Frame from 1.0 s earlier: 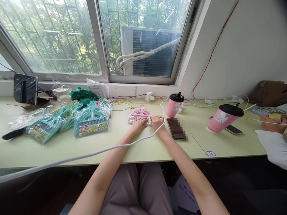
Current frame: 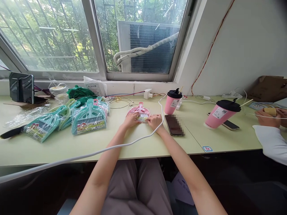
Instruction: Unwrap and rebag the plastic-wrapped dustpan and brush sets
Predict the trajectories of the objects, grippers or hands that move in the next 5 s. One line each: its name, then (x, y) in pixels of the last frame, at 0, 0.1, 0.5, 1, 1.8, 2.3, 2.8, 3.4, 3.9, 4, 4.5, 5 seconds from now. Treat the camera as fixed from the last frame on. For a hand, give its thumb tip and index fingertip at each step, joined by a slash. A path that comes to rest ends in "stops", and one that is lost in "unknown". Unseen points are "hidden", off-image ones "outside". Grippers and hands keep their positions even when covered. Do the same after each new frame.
pink dustpan: (139, 113) (140, 113) (140, 112) (141, 114) (141, 114) (140, 112) (144, 104) (147, 105) (146, 109) (145, 109) (149, 105) (148, 107)
small pink brush: (140, 112) (140, 112) (140, 112) (141, 113) (141, 113) (139, 111) (142, 102) (146, 103) (144, 107) (144, 107) (148, 103) (146, 105)
colorful label card: (142, 119) (142, 119) (142, 118) (141, 120) (141, 121) (140, 118) (145, 111) (149, 112) (148, 114) (148, 114) (153, 111) (151, 112)
clear plastic bag: (139, 114) (140, 114) (139, 113) (140, 115) (139, 116) (138, 114) (141, 104) (145, 104) (141, 102) (139, 102) (116, 102) (117, 115)
wrapped teal dustpan and brush set: (89, 118) (89, 118) (89, 118) (89, 118) (89, 118) (89, 118) (89, 118) (89, 118) (89, 118) (89, 118) (79, 126) (79, 131)
left hand: (141, 122)/(142, 115) (141, 122)/(140, 114) (142, 121)/(141, 114) (139, 125)/(140, 116) (133, 112)/(131, 110) (131, 111)/(131, 112) (132, 107)/(131, 110) (135, 107)/(134, 110) (130, 105)/(131, 109) (129, 105)/(130, 109) (101, 110)/(103, 109) (126, 103)/(128, 104)
right hand: (147, 120)/(146, 121) (147, 120)/(146, 121) (147, 120)/(146, 119) (144, 122)/(143, 121) (141, 125)/(141, 128) (142, 121)/(142, 126) (150, 113)/(149, 114) (151, 113)/(153, 113) (150, 115)/(152, 115) (150, 115)/(152, 115) (154, 113)/(157, 115) (153, 113)/(155, 114)

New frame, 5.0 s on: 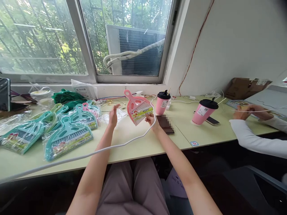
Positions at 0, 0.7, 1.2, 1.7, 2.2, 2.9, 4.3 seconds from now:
pink dustpan: (139, 108) (128, 108) (135, 115) (135, 116) (133, 118) (120, 107) (123, 116)
small pink brush: (138, 106) (127, 107) (135, 114) (135, 114) (136, 115) (143, 124) (145, 114)
colorful label card: (143, 113) (144, 117) hidden hidden hidden (159, 127) (159, 127)
left hand: (117, 106)/(120, 106) (119, 106)/(120, 104) (129, 109)/(130, 109) (130, 110)/(132, 111) (132, 112)/(134, 110) (107, 106)/(109, 105) (115, 106)/(113, 107)
right hand: (144, 114)/(147, 115) (145, 114)/(145, 115) (144, 115)/(141, 112) (139, 110)/(136, 112) (143, 109)/(142, 117) (148, 118)/(148, 119) (152, 110)/(149, 109)

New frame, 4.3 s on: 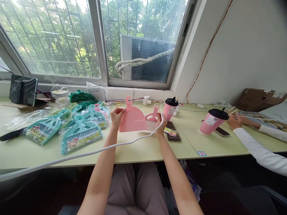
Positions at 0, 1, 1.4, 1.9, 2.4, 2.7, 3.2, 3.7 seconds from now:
pink dustpan: (132, 119) (144, 125) (144, 125) (144, 126) (144, 126) (141, 123) (138, 120) (131, 113)
small pink brush: (153, 119) (145, 122) (145, 123) (145, 123) (145, 124) (140, 121) (137, 119) (129, 113)
colorful label card: (170, 131) (170, 131) (170, 131) (170, 131) (170, 131) (170, 131) (163, 129) (139, 114)
left hand: (126, 109)/(124, 110) (144, 121)/(144, 115) (144, 120)/(143, 116) (144, 118)/(143, 120) (145, 118)/(142, 123) (137, 114)/(137, 117) (132, 112)/(132, 115) (122, 110)/(121, 113)
right hand: (160, 115)/(157, 114) (152, 117)/(153, 114) (148, 117)/(147, 116) (149, 116)/(148, 117) (149, 116)/(147, 117) (158, 118)/(156, 116) (161, 131)/(161, 128) (142, 113)/(143, 116)

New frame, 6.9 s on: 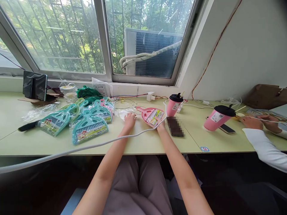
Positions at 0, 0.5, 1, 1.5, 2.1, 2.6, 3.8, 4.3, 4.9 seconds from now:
pink dustpan: (151, 116) (147, 119) (149, 114) (152, 111) (150, 110) (154, 110) (150, 110) stops
small pink brush: (149, 115) (145, 118) (147, 113) (150, 109) (149, 108) (153, 108) (149, 108) (151, 109) (148, 109)
clear plastic bag: (124, 114) (124, 112) (128, 104) (135, 97) (132, 92) (137, 92) (147, 101) (148, 104) (146, 105)
left hand: (134, 118)/(136, 117) (127, 114)/(130, 115) (134, 111)/(136, 111) (139, 110)/(127, 102) (139, 112)/(136, 107) (139, 113)/(134, 101) (148, 116)/(148, 109) (151, 119)/(152, 114) (150, 120)/(148, 109)

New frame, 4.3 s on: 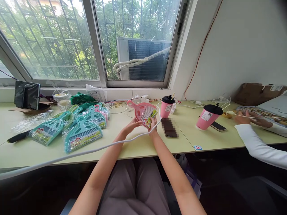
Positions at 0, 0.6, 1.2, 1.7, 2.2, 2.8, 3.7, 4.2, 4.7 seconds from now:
colorful label card: (151, 118) (150, 117) (151, 117) (148, 115) (146, 115) (148, 116) stops
left hand: (144, 122)/(145, 117) (143, 122)/(141, 112) (140, 116)/(140, 111) (141, 118)/(139, 110) (141, 120)/(139, 111) (142, 121)/(139, 111) (142, 121)/(140, 114) (142, 121)/(139, 113) (141, 121)/(139, 111)

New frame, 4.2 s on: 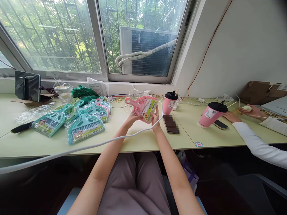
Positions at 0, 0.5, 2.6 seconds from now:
pink dustpan: (144, 108) (145, 109) (130, 118)
small pink brush: (143, 107) (143, 107) (128, 120)
colorful label card: (150, 111) (151, 111) (139, 118)
clear plastic bag: (142, 103) (142, 104) (131, 116)
right hand: (151, 112)/(154, 105) (150, 113)/(152, 109) (141, 120)/(140, 114)

